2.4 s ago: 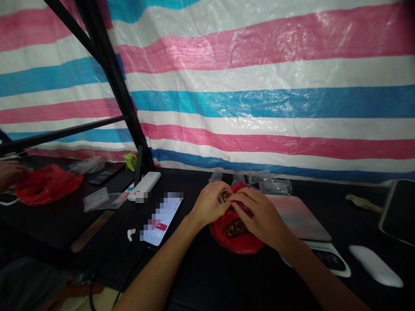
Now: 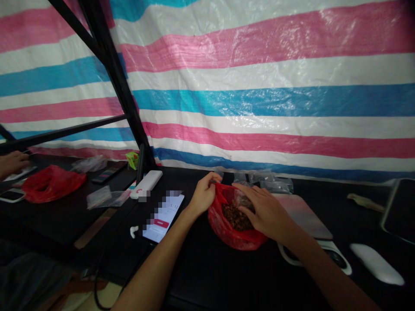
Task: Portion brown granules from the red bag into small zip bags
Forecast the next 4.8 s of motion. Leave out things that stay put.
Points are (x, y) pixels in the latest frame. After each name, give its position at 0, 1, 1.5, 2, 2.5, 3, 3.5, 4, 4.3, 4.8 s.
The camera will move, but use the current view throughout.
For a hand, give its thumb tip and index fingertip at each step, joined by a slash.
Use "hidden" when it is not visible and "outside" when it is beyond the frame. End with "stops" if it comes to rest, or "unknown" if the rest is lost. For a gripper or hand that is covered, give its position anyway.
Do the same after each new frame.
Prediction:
small clear zip bag of granules: (243, 201) (243, 202) (245, 205) (244, 204) (244, 204) (245, 204) (250, 191) (247, 200) (246, 195) (292, 187)
left hand: (212, 187)/(222, 181) (214, 188)/(224, 186) (214, 188)/(224, 185) (214, 189)/(224, 185) (214, 189)/(224, 185) (214, 189)/(225, 185) (219, 186)/(225, 182) (247, 205)/(243, 197) (241, 194)/(239, 195) (222, 189)/(228, 185)
right hand: (243, 205)/(233, 185) (242, 206)/(231, 187) (240, 205)/(230, 190) (242, 206)/(231, 190) (241, 205)/(230, 189) (241, 204)/(230, 190) (244, 195)/(241, 177) (237, 206)/(240, 175) (238, 202)/(241, 176) (283, 190)/(279, 176)

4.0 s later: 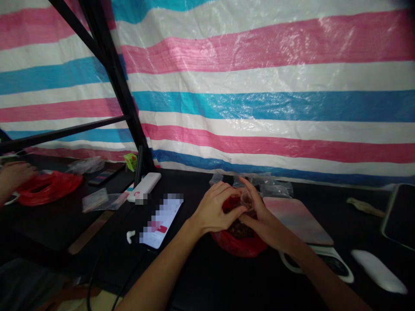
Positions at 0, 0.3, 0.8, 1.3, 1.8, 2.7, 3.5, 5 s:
small clear zip bag of granules: (246, 203) (246, 199) (291, 190) (290, 213) stops
left hand: (247, 209)/(243, 200) (241, 198)/(239, 198) (221, 192)/(227, 188) (221, 197)/(229, 199) (223, 199)/(230, 202) (219, 193)/(226, 197) stops
right hand: (237, 210)/(239, 179) (237, 206)/(240, 179) (283, 194)/(279, 179) (301, 211)/(290, 194) (307, 213)/(295, 197) (303, 219)/(288, 191) (302, 221)/(286, 193) (304, 223)/(283, 195)

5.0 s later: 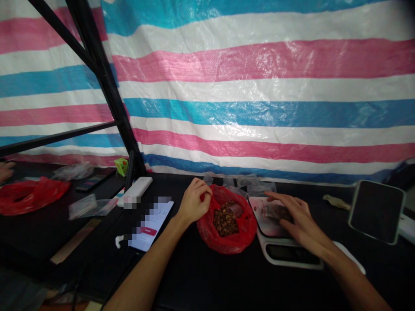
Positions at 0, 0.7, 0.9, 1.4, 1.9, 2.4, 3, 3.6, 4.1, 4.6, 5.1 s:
small clear zip bag of granules: (274, 211) (275, 211) (275, 212) (232, 207) (233, 207) (276, 208) (266, 207) (266, 210) (274, 215) (278, 217) (278, 217)
left hand: (207, 193)/(212, 198) (206, 192)/(212, 198) (207, 192)/(212, 199) (207, 193)/(213, 199) (207, 193)/(213, 199) (207, 193)/(213, 199) (206, 192)/(211, 198) (205, 191)/(211, 198) (207, 192)/(212, 198) (247, 225)/(245, 227) (246, 227)/(243, 222)
right hand: (285, 221)/(267, 195) (275, 217)/(265, 197) (267, 215)/(263, 202) (232, 212)/(218, 200) (230, 212)/(221, 198) (268, 211)/(263, 195) (259, 206)/(254, 206) (264, 205)/(251, 206) (278, 208)/(261, 202) (304, 206)/(295, 197) (309, 209)/(300, 199)

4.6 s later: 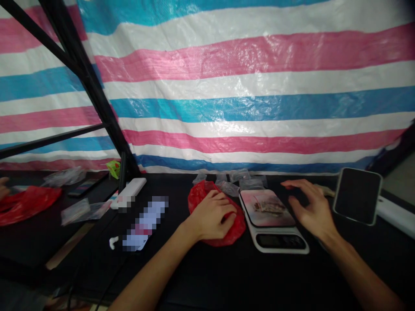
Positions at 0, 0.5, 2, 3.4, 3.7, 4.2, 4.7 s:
small clear zip bag of granules: (268, 207) (268, 207) (268, 207) (270, 206) (249, 185) (214, 185) (215, 190)
left hand: (238, 216)/(237, 219) (239, 219)/(236, 214) (255, 201)/(257, 204) (202, 178)/(207, 180) (210, 183)/(214, 189) stops
right hand: (292, 195)/(283, 186) (296, 197)/(287, 189) (292, 199)/(282, 190) (268, 210)/(263, 192) (245, 190)/(246, 173) (216, 187)/(219, 170) (216, 184)/(219, 180)

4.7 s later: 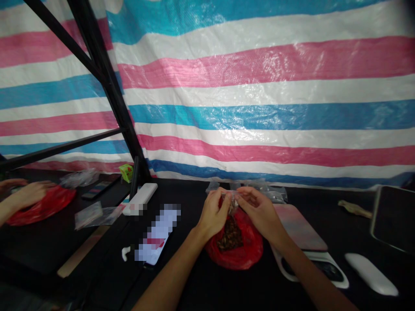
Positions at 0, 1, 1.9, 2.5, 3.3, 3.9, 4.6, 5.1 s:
small clear zip bag of granules: (231, 202) (233, 202) (235, 203) (238, 201) (241, 202) (243, 202) (240, 202) (238, 200)

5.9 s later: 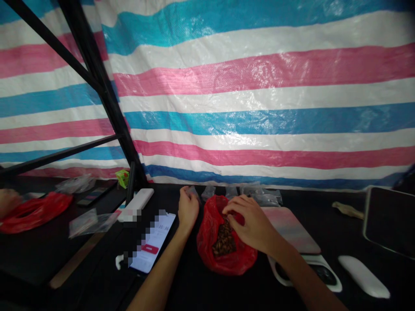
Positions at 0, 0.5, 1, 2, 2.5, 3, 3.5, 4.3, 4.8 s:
small empty clear zip bag: (209, 192) (209, 192) (212, 192) (225, 191) (229, 200) (228, 203) (224, 206) (209, 193) (213, 210)
small clear plastic scoop cup: (230, 217) (235, 219) (240, 217) hidden hidden hidden hidden (243, 216) (244, 225)
left hand: (192, 191)/(189, 187) (215, 197)/(217, 200) (209, 196)/(216, 190) (221, 201)/(225, 192) (237, 220)/(231, 189) (226, 209)/(233, 190) (228, 209)/(231, 192) (212, 192)/(210, 192) (221, 229)/(212, 204)
right hand: (234, 215)/(225, 215) (249, 225)/(229, 218) (247, 221)/(234, 222) (237, 206)/(225, 197) (234, 207)/(230, 208) (234, 209)/(227, 205) (235, 212)/(221, 206) (250, 222)/(240, 220) (257, 235)/(239, 223)

